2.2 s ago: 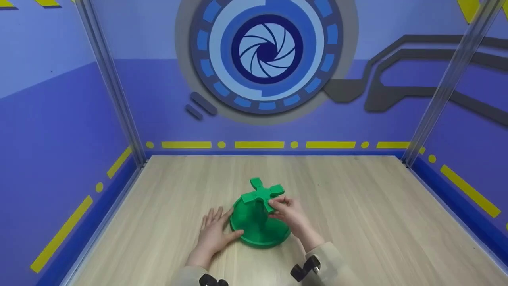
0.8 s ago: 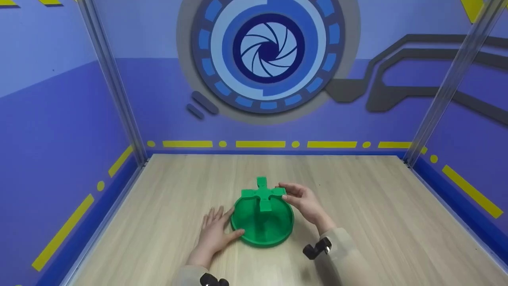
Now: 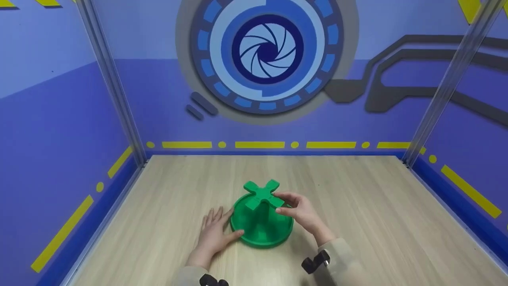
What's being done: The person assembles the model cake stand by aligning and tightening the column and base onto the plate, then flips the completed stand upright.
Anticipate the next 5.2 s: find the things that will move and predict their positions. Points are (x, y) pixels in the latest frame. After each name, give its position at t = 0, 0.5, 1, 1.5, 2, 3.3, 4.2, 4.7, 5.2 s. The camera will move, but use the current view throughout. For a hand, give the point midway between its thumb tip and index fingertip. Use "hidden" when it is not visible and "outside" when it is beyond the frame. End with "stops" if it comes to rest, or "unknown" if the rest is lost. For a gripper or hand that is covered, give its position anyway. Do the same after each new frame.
right hand: (277, 204) (272, 208) (283, 199) (285, 188) (281, 193) (273, 208) (281, 198) (284, 189) (281, 194)

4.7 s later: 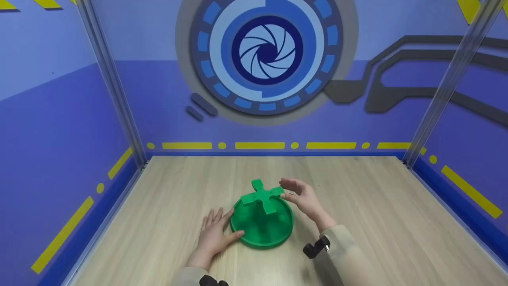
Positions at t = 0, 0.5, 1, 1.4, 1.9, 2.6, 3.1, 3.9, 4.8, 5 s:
right hand: (284, 190) (281, 195) (280, 201) (277, 206) (272, 209) (276, 204) (285, 190) (282, 200) (276, 208) (274, 209)

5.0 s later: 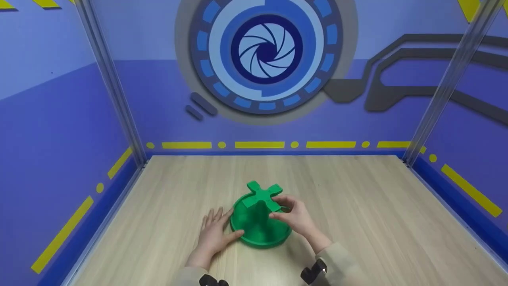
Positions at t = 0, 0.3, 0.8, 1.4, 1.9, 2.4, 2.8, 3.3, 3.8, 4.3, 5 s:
right hand: (273, 208) (270, 210) (277, 203) (284, 191) (282, 195) (281, 200) (279, 203) (276, 207) (272, 210) (270, 211) (287, 189)

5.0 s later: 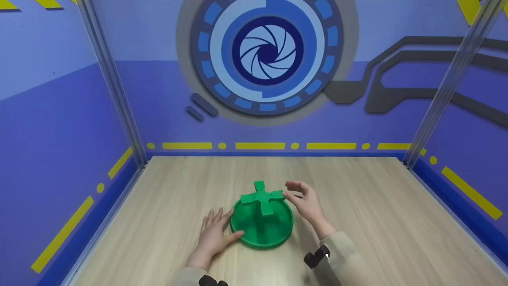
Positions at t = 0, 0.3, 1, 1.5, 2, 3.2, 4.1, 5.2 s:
right hand: (288, 190) (282, 193) (282, 199) (280, 203) (278, 207) (277, 209) (277, 209) (291, 225)

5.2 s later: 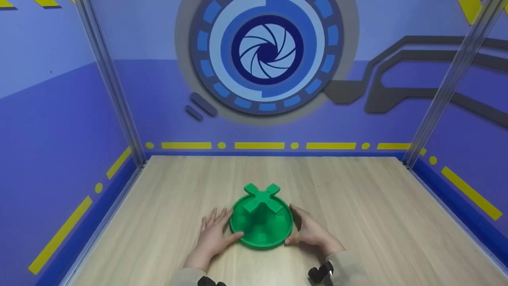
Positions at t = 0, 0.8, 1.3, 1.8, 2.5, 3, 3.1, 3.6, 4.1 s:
green cross-shaped base with column: (262, 196) (262, 196) (262, 190) (262, 180) (262, 171) (262, 167) (262, 165) hidden hidden
green round plate: (261, 224) (262, 223) (262, 218) (262, 212) (265, 206) (266, 197) (267, 195) (269, 195) (269, 200)
left hand: (241, 223) (242, 228) (241, 222) (234, 215) (235, 208) (238, 201) (239, 199) (241, 191) (240, 196)
right hand: (290, 225) (288, 227) (289, 222) (291, 215) (298, 204) (300, 199) (301, 197) (304, 192) (301, 199)

